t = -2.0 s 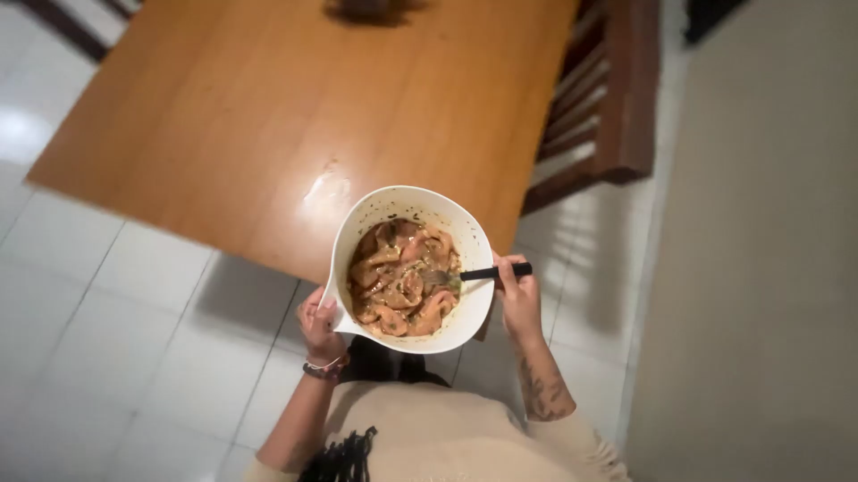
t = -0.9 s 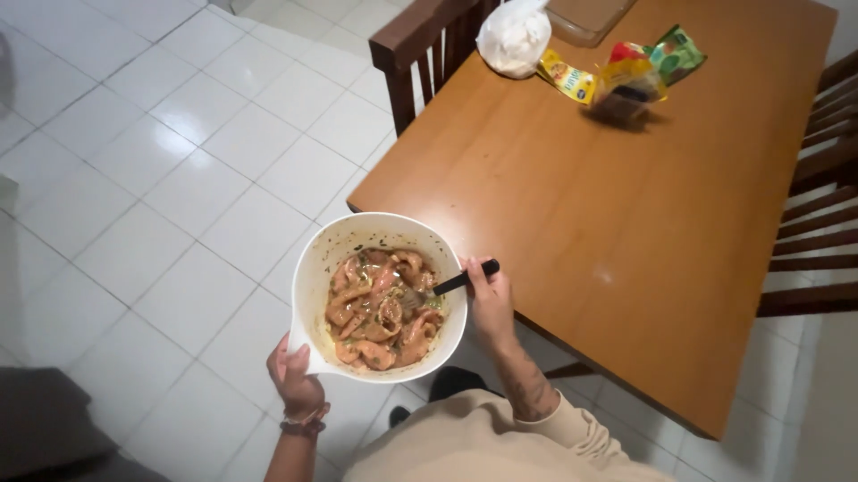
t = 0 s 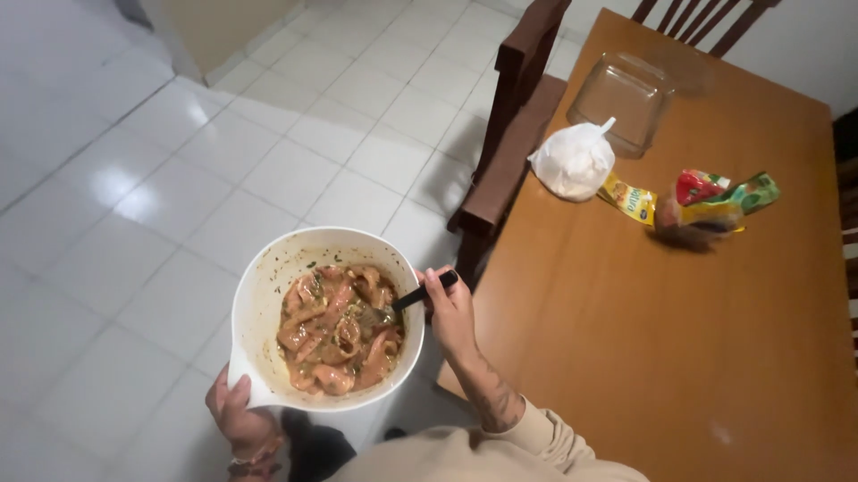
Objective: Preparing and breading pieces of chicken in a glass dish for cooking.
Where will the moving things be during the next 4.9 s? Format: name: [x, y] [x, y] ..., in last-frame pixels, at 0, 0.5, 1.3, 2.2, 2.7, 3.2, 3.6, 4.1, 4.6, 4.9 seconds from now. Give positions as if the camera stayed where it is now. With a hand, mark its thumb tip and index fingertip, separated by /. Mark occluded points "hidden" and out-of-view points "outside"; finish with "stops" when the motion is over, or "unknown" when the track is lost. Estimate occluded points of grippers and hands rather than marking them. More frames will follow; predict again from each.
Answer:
white mixing bowl of marinated chicken: [328, 319] [228, 274] [207, 122] outside outside outside outside outside outside outside
fork with black handle: [409, 300] [306, 257] [286, 140] [262, 2] outside outside outside outside outside outside
dark wooden chair with padded seat: [523, 67] [523, 67] [523, 67] [523, 67] [523, 67] [523, 67] [523, 67] [523, 67] [523, 67] [384, 108]
left hand: [247, 388]/[256, 356] [140, 345]/[159, 320] [98, 153]/[122, 143] [130, 16]/[159, 11] outside outside outside outside outside outside
right hand: [431, 275]/[431, 295] [329, 233]/[328, 252] [305, 138]/[314, 132] [256, 6]/[290, 2] outside outside outside outside outside [312, 34]/[378, 2]

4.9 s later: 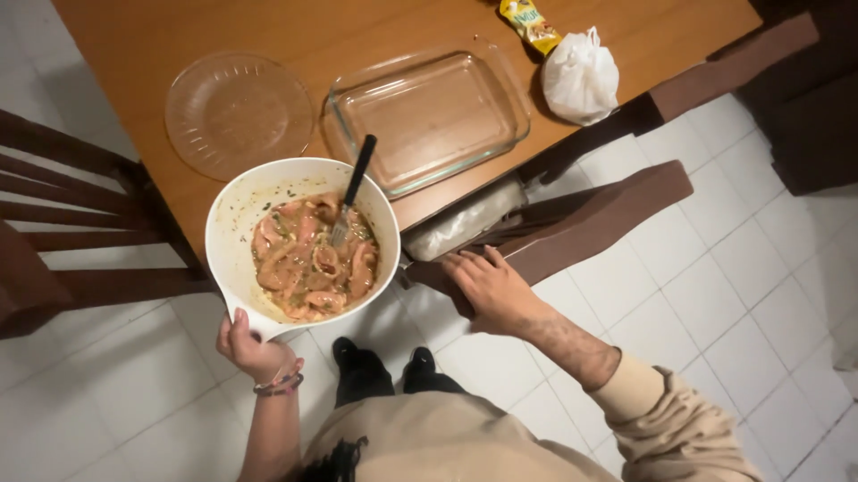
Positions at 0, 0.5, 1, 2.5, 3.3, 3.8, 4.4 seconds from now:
white mixing bowl of marinated chicken: [303, 244] [363, 274] [416, 299] [437, 130] outside outside [351, 2]
fork with black handle: [351, 191] [419, 228] [479, 279] [499, 126] outside outside outside
dark wooden chair with padded seat: [556, 234] [576, 264] [586, 300] [663, 249] stops
white plastic carrier bag: [581, 78] [581, 78] [581, 78] [581, 78] [581, 78] [581, 78] [592, 30]
left hand: [242, 312]/[237, 311] [292, 343]/[289, 336] [330, 326]/[334, 326] [345, 134]/[349, 138] [286, 35]/[289, 32] outside [298, 18]/[294, 22]
right hand: [478, 330]/[441, 261] [488, 312]/[481, 305] [532, 371]/[512, 364] [487, 200]/[527, 146] [422, 36]/[455, 7] [423, 52]/[448, 16] [552, 67]/[564, 53]

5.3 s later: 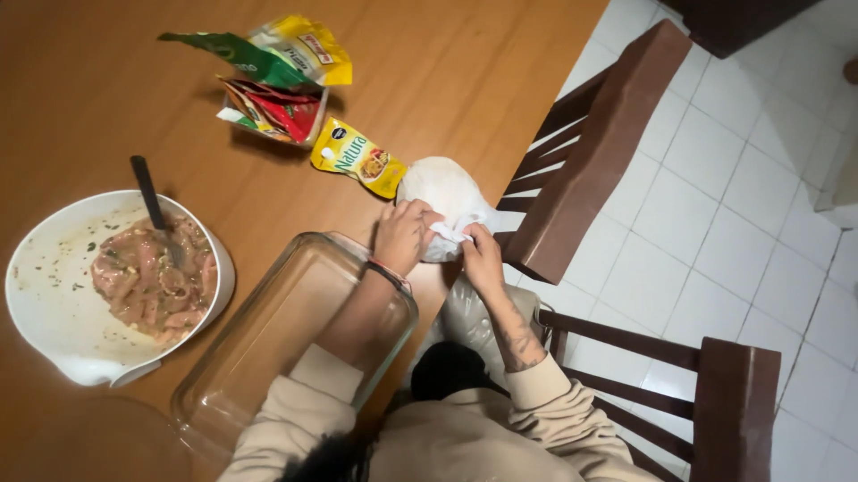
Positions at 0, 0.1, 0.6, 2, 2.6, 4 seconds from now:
white plastic carrier bag: [442, 204] [446, 201] [422, 210] [433, 216] [446, 222] [438, 226]
small clear knotted bag of breadcrumbs: hidden hidden hidden [424, 228] [442, 230] [357, 220]
left hand: [435, 229]/[437, 221] [435, 219]/[415, 229] [355, 205]/[365, 198] [469, 248]/[466, 234] [426, 203]/[418, 211] [320, 213]/[321, 212]
right hand: [464, 242]/[459, 241] [466, 243]/[459, 244] [465, 263]/[464, 278] [493, 252]/[510, 248] [483, 254]/[500, 234] [438, 268]/[442, 239]

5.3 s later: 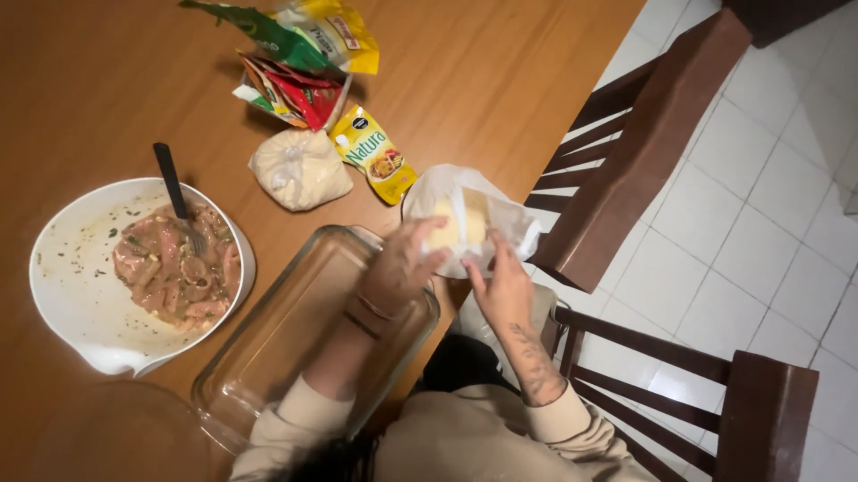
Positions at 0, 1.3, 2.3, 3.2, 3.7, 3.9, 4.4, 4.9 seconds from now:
white plastic carrier bag: [464, 220] [463, 200] [374, 297] [296, 330] [322, 330] [319, 328] [321, 331] [332, 348]
left hand: [450, 256]/[447, 221] [487, 224]/[483, 232] [298, 329]/[311, 325] [348, 346]/[344, 325] [304, 343]/[303, 339] [302, 346]/[299, 341] [299, 353]/[302, 346] [274, 364]/[277, 357]
right hand: [464, 257]/[492, 229] [485, 279]/[495, 262] [444, 277]/[449, 249] [355, 333]/[351, 320] [400, 321]/[397, 303] [395, 317]/[396, 303] [394, 303]/[397, 300] [383, 306]/[384, 307]

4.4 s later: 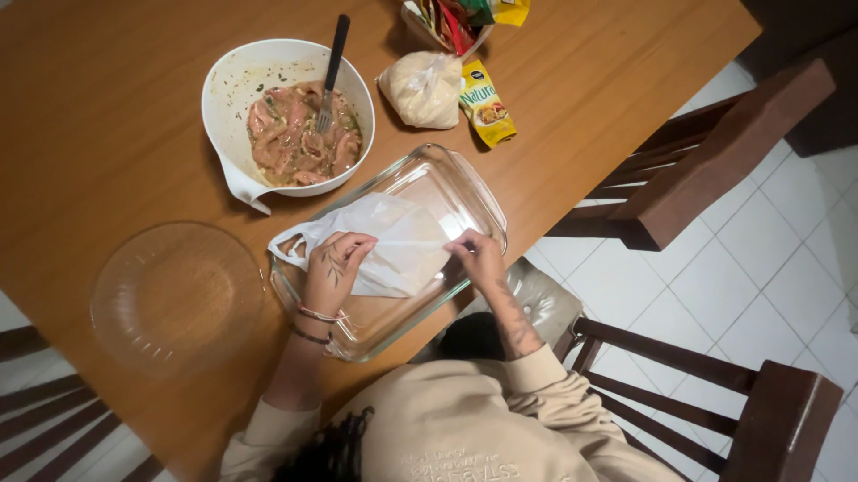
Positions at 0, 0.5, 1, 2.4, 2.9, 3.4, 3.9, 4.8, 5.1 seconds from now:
white plastic carrier bag: [385, 244] [411, 242] [391, 245] [382, 238] [380, 226] [378, 224] [370, 207] [374, 203] [375, 196]
left hand: [372, 246]/[375, 242] [360, 238]/[364, 234] [343, 247]/[342, 239] [331, 249]/[331, 241] [315, 235]/[315, 232] [300, 237]/[301, 237] [277, 244]/[278, 242] [284, 244]/[285, 240] [292, 243]/[290, 239]
right hand: [447, 247]/[451, 245] [465, 221]/[466, 221] [444, 213]/[447, 215] [459, 183]/[461, 192] [429, 270]/[443, 225] [424, 280]/[419, 249] [444, 240]/[446, 236] [462, 221]/[458, 219] [461, 215]/[458, 213]

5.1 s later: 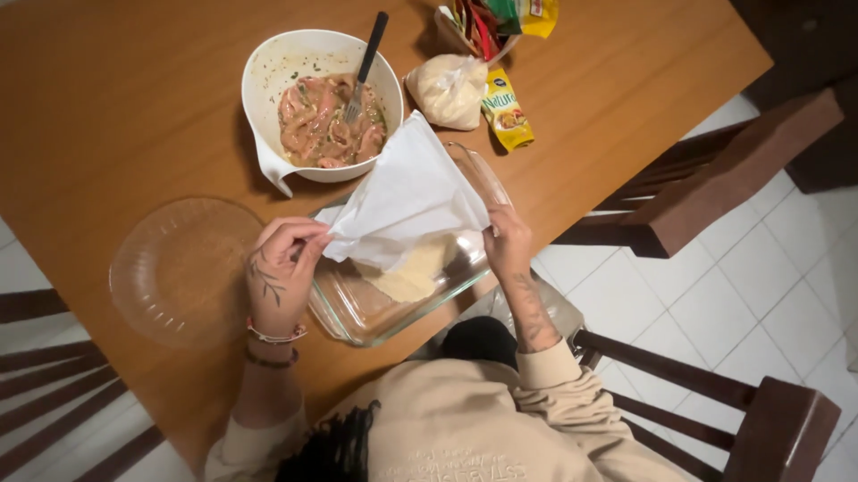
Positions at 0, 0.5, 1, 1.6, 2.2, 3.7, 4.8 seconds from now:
white plastic carrier bag: [408, 195] [472, 176] [552, 157] [575, 145] [570, 136] stops
small clear knotted bag of breadcrumbs: [446, 91] [446, 91] [446, 91] [440, 92] [492, 63] [537, 186] [538, 195]
left hand: [329, 232]/[327, 228] [431, 217]/[427, 182] [588, 219]/[606, 144] [449, 109]/[432, 71] [486, 75]/[486, 69] [534, 195]/[539, 189] [546, 194]/[541, 193]
right hand: [483, 223]/[481, 220] [472, 237]/[477, 221] [504, 206]/[513, 195] [537, 185]/[536, 185] [533, 189]/[536, 176] [543, 195]/[547, 188] [541, 206]/[547, 202]

